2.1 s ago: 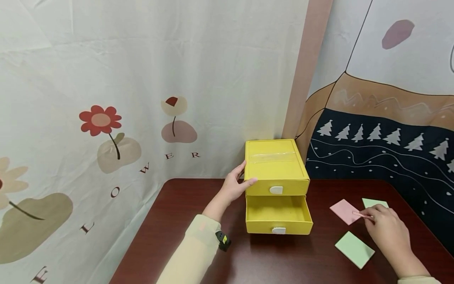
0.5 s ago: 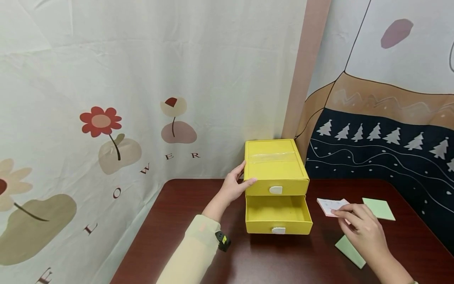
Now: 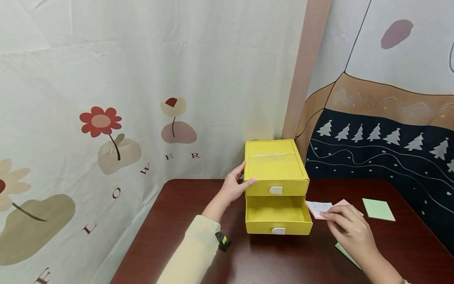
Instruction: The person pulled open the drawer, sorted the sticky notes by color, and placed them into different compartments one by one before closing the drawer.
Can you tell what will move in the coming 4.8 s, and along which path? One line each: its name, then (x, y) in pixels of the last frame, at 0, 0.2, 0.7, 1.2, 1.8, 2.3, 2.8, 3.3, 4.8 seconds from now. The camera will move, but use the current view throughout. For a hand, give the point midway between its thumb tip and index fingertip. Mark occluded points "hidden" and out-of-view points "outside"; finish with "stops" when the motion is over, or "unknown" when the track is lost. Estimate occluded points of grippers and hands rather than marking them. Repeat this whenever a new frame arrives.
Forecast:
pink sticky note pad with white printed back: (319, 209) (314, 209) (302, 209) (293, 208) (286, 206) (283, 205) (284, 208) (283, 208) (286, 212)
right hand: (319, 219) (315, 219) (302, 220) (293, 218) (285, 212) (284, 208) (282, 210) (282, 212) (285, 208)

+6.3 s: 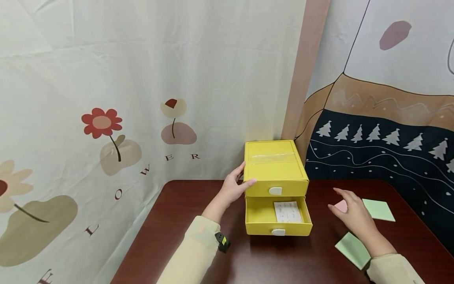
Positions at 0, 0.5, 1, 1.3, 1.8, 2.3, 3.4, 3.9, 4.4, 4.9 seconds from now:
plain pink sticky note pad: (341, 207) (341, 207) (340, 209) (341, 209) (342, 209) (341, 209) (341, 212) (338, 211) (335, 212) (331, 212)
right hand: (326, 197) (332, 203) (335, 209) (336, 211) (338, 212) (340, 212) (339, 212) (340, 206) (334, 205) (329, 210)

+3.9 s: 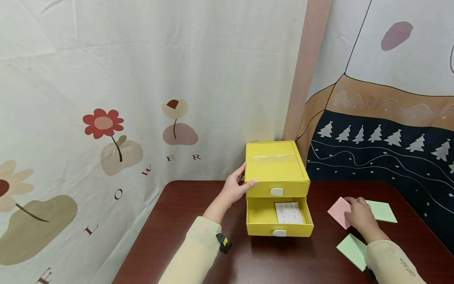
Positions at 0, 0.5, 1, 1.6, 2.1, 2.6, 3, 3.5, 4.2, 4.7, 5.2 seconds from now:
plain pink sticky note pad: (340, 212) (336, 213) (333, 213) (332, 209) (331, 208) (329, 206) (326, 205) (320, 205) (309, 208) (298, 209) (289, 209)
right hand: (341, 207) (335, 206) (330, 211) (330, 212) (330, 213) (331, 212) (327, 211) (323, 213) (309, 216) (299, 216) (288, 216)

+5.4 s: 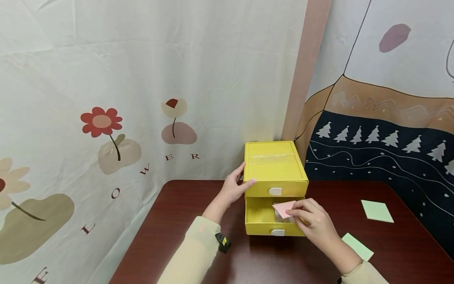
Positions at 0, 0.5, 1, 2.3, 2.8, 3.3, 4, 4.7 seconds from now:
plain pink sticky note pad: (284, 209) (281, 209) (274, 209) (271, 213) (271, 211) (272, 214) (273, 206) (273, 206)
right hand: (283, 215) (279, 213) (273, 213) (268, 213) (266, 214) (268, 214) (278, 221) (284, 226)

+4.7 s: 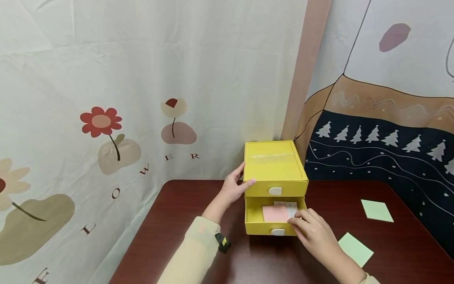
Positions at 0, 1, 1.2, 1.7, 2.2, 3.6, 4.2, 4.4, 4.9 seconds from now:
yellow drawer with white handle: (277, 225) (276, 218) (276, 216) (276, 212) (276, 212) (275, 204) stops
right hand: (284, 226) (282, 217) (282, 214) (282, 211) (285, 215) (283, 210) (279, 214) (276, 218) (271, 224)

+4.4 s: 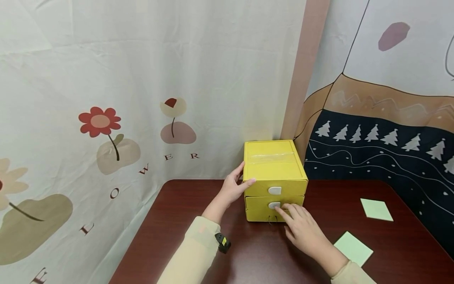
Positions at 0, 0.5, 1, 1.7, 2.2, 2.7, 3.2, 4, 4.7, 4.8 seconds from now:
yellow drawer with wire loop handle: (272, 216) (272, 216) (270, 216) (271, 216) (272, 217) (273, 219) (274, 221) (274, 226) (275, 231) (275, 231)
right hand: (276, 217) (270, 224) (267, 225) (268, 227) (269, 226) (270, 229) (271, 233) (272, 241) (272, 247) (272, 248)

